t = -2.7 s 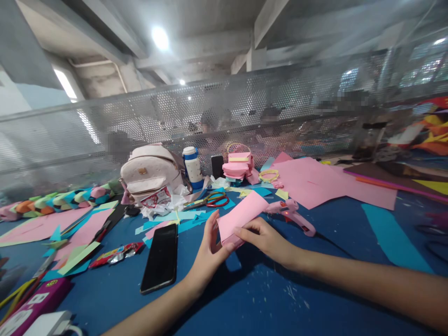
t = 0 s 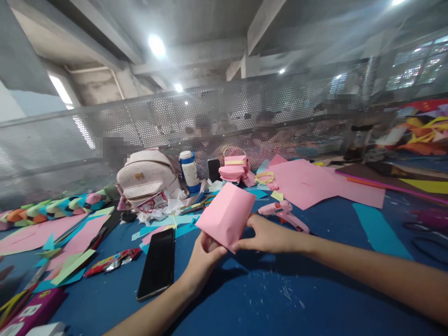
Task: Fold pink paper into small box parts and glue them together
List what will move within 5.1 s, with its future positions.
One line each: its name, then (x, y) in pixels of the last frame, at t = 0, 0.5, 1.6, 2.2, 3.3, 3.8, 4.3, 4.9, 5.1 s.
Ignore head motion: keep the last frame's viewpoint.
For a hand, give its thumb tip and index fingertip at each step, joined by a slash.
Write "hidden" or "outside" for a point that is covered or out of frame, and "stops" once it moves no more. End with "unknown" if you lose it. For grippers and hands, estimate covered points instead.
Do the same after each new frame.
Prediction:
folded pink paper: (226, 217) (225, 211) (224, 215) (224, 222) (221, 227) stops
left hand: (227, 246)/(223, 222) (213, 227)/(214, 222) (221, 231)/(217, 225) (217, 228)/(218, 228) (215, 234)/(217, 231) (212, 221)/(208, 233) (204, 214)/(209, 219) (220, 234)/(217, 218) (219, 238)/(216, 227)
right hand: (231, 249)/(229, 241) (227, 232)/(224, 216) (230, 220)/(222, 213) (229, 227)/(230, 233) (227, 231)/(232, 240) (227, 229)/(237, 238) (227, 233)/(229, 238) (227, 233)/(227, 236) (227, 236)/(224, 229)

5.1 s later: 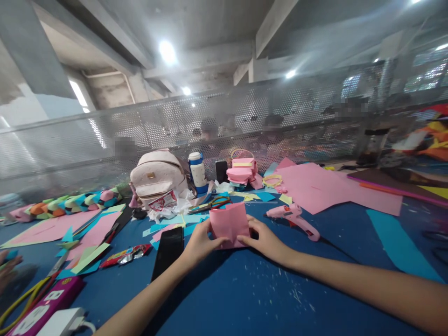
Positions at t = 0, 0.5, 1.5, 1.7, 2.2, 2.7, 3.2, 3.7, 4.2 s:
folded pink paper: (230, 226) (230, 228) (221, 227) (221, 228) (230, 222) (232, 224) (242, 223) (244, 222) (246, 222)
left hand: (228, 238)/(225, 227) (225, 234)/(224, 233) (222, 231)/(218, 229) (221, 230)/(216, 227) (223, 227)/(208, 202) (240, 253)/(236, 227) (238, 247)/(234, 227) (230, 234)/(232, 229) (232, 237)/(234, 238)
right hand: (236, 236)/(233, 229) (239, 236)/(235, 232) (243, 239)/(241, 231) (240, 241)/(241, 238) (237, 234)/(243, 240) (237, 238)/(235, 242) (239, 249)/(235, 246) (235, 239)/(232, 240) (235, 239)/(233, 246)

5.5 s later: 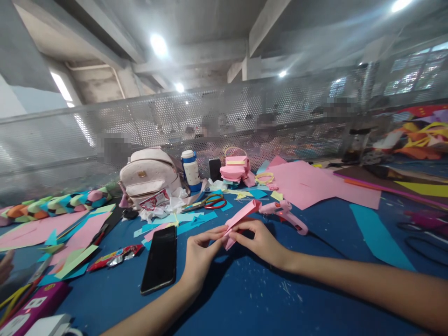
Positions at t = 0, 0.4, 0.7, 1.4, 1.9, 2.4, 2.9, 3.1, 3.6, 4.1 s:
folded pink paper: (238, 219) (231, 224) (226, 231) (229, 236) (221, 225) (234, 234) (237, 242) (238, 242) (240, 242) (239, 234)
left hand: (228, 237)/(228, 235) (224, 234)/(226, 235) (223, 233)/(225, 233) (222, 230)/(222, 238) (225, 235)/(219, 215) (230, 246)/(228, 228) (231, 253)/(227, 236) (230, 252)/(229, 238) (229, 250)/(233, 237) (226, 244)/(225, 229)
right hand: (229, 233)/(228, 240) (227, 228)/(226, 224) (224, 223)/(228, 226) (223, 223)/(227, 225) (223, 215)/(226, 219) (236, 225)/(234, 228) (239, 233)/(231, 236) (239, 233)/(231, 234) (234, 230)/(233, 232) (247, 232)/(233, 224)

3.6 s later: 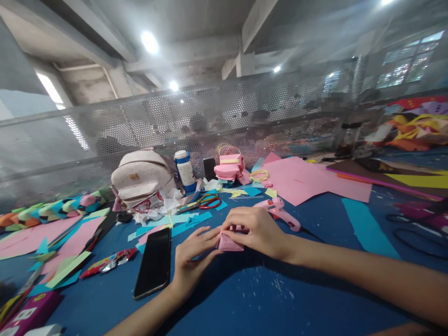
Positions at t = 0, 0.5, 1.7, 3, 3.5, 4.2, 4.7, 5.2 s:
folded pink paper: (230, 242) (230, 234) (236, 248) (237, 248) (232, 241) (225, 228) (216, 215) (214, 214)
left hand: (220, 251)/(223, 238) (218, 244)/(216, 229) (231, 265)/(224, 257) (234, 270)/(226, 259) (223, 255)/(221, 216) (218, 246)/(207, 208) (215, 249)/(196, 206) (209, 243)/(194, 207)
right hand: (225, 231)/(224, 232) (238, 232)/(223, 225) (228, 250)/(226, 255) (231, 249)/(229, 258) (233, 246)/(229, 248) (229, 230)/(229, 232) (222, 228)/(220, 218) (220, 232)/(219, 225)

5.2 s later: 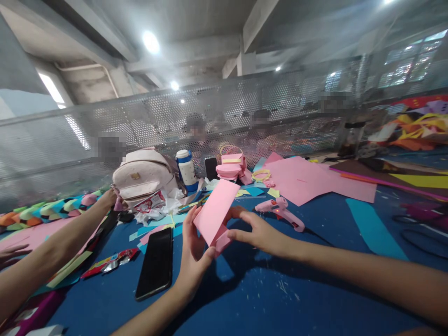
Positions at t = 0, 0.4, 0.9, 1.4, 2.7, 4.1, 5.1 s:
folded pink paper: (217, 214) (217, 214) (223, 216) (227, 216) (222, 219) (221, 217) (225, 215)
left hand: (213, 244)/(196, 207) (221, 244)/(205, 208) (219, 242)/(214, 212) (218, 239)/(221, 218) (217, 238)/(216, 217) (221, 249)/(225, 250) (220, 245)/(220, 250)
right hand: (224, 233)/(222, 225) (221, 245)/(220, 245) (223, 245)/(221, 248) (223, 237)/(219, 243) (220, 244)/(226, 250) (224, 242)/(226, 244) (226, 233)/(230, 238)

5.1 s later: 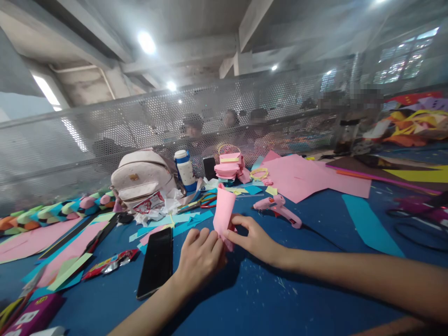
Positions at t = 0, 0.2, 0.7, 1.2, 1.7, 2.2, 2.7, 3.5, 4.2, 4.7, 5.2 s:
folded pink paper: (224, 214) (227, 214) (225, 220) (227, 220) (227, 219) (231, 218) (228, 219) (226, 222) (224, 220) (224, 221) (222, 226)
pink hot glue gun: (278, 206) (278, 206) (278, 206) (278, 206) (278, 206) (278, 206) (278, 206) (278, 206) (277, 205) (293, 190) hidden
left hand: (220, 243)/(219, 248) (215, 240)/(214, 247) (224, 244)/(223, 230) (222, 241)/(218, 231) (221, 241)/(218, 230) (220, 239)/(221, 222) (219, 238)/(219, 223) (218, 237)/(219, 222) stops
right hand: (225, 231)/(229, 236) (225, 226)/(229, 231) (225, 223)/(228, 228) (228, 222)/(230, 225) (227, 221)/(229, 225) (224, 222)/(223, 227) (222, 234)/(217, 233) (222, 237)/(217, 231) (283, 211)/(284, 204) (284, 199)/(284, 206) unknown

